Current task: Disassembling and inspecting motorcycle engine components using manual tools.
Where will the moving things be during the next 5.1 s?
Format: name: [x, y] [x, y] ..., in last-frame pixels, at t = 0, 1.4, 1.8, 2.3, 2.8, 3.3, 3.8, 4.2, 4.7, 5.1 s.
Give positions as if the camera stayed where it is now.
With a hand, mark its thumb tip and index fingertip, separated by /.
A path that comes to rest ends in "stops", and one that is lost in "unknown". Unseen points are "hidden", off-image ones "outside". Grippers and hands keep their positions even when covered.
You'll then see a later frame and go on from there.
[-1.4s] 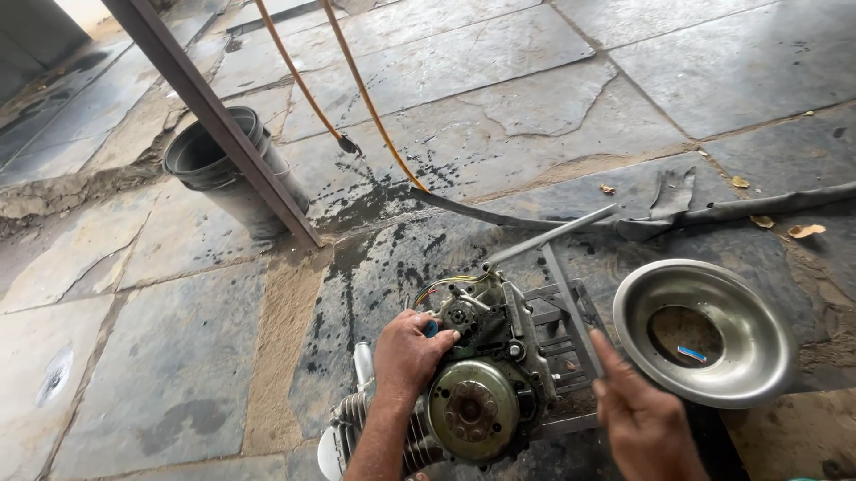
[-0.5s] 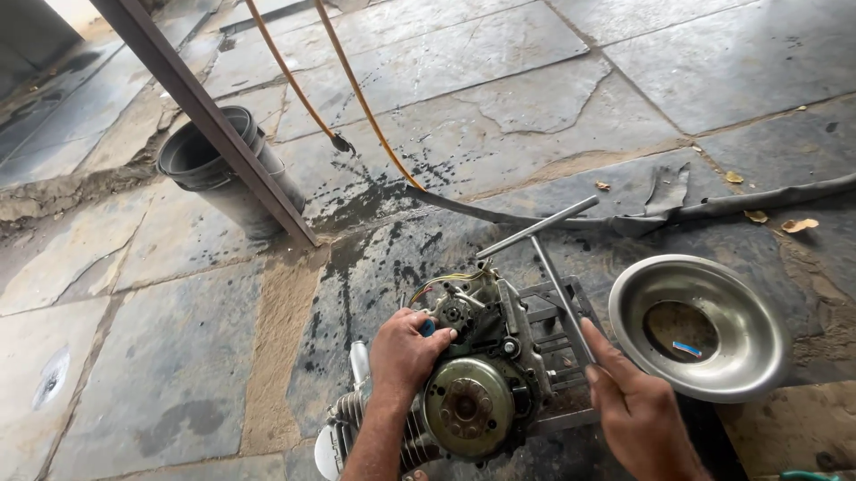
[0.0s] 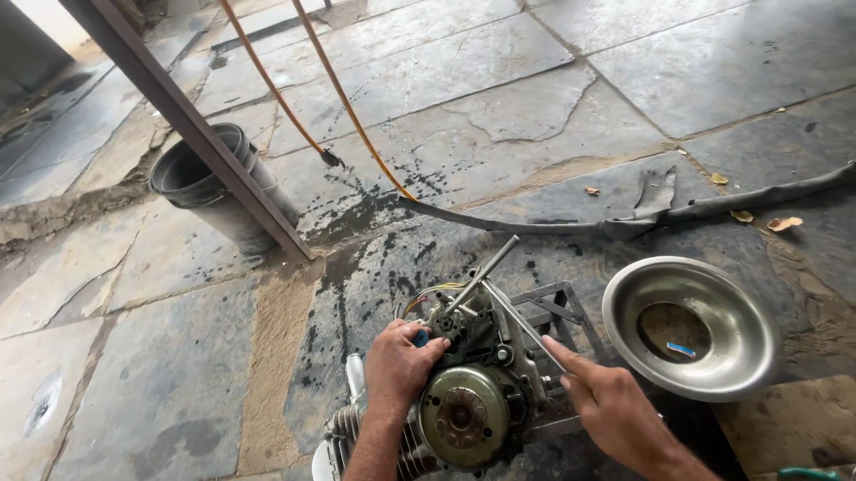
metal T-handle socket wrench: [523, 325] [533, 300] [550, 288] [535, 312] [554, 292] [525, 329] [566, 286] [570, 282] [553, 302] [545, 314]
right hand: [568, 365]/[554, 322] [583, 346]/[563, 307] [587, 358]/[567, 318] [589, 367]/[574, 326] [588, 383]/[579, 339] [582, 390]/[569, 344] [594, 376]/[590, 332] [597, 377]/[593, 330] [584, 392]/[580, 346] [583, 393]/[578, 351]

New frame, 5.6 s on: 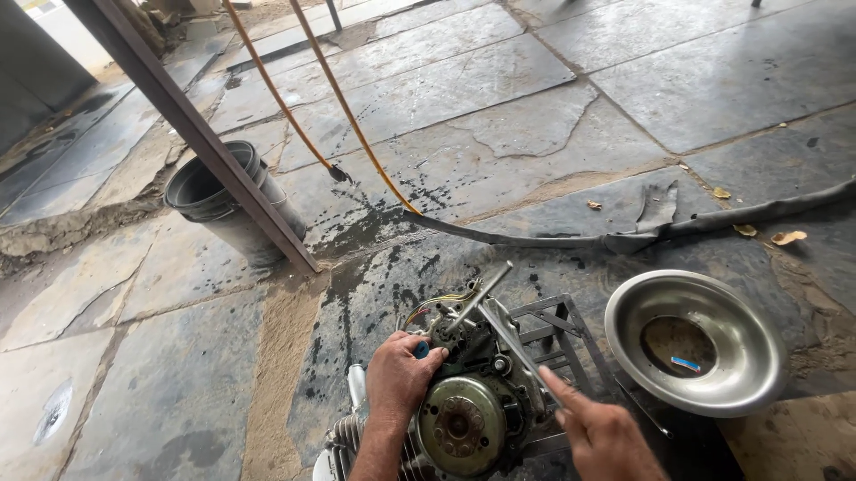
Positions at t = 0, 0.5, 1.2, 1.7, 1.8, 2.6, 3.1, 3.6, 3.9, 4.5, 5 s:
metal T-handle socket wrench: [515, 349] [562, 317] [566, 324] [535, 333] [537, 334] [527, 337] [546, 316] [531, 337] [535, 332] [534, 334] [540, 319]
left hand: [445, 354]/[430, 345] [434, 343]/[421, 325] [438, 349]/[430, 339] [436, 338]/[432, 338] [436, 339]/[431, 339] [435, 342]/[428, 351] [433, 343]/[427, 351] [432, 343]/[427, 345] stops
right hand: [570, 410]/[558, 364] [600, 384]/[584, 375] [589, 392]/[572, 393] [566, 401]/[558, 359] [568, 401]/[560, 359] [561, 403]/[553, 358] [572, 397]/[565, 352] [576, 389]/[564, 348] [581, 388]/[568, 346] [573, 390]/[561, 350] [585, 389]/[572, 347]

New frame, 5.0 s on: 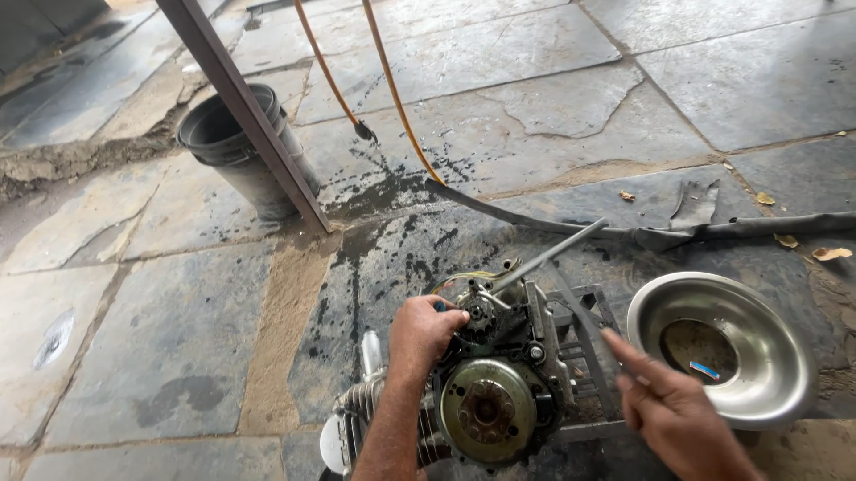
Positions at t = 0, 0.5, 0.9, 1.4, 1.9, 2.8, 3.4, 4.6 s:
metal T-handle socket wrench: [578, 306] [562, 323] [558, 324] [588, 299] [555, 335] [571, 321] [583, 306] [573, 306]
right hand: [620, 384]/[608, 339] [608, 388]/[598, 341] [607, 379]/[598, 331] [624, 378]/[618, 334] [602, 402]/[594, 356] [600, 394]/[596, 348] [599, 391]/[597, 345] [595, 391]/[588, 344]

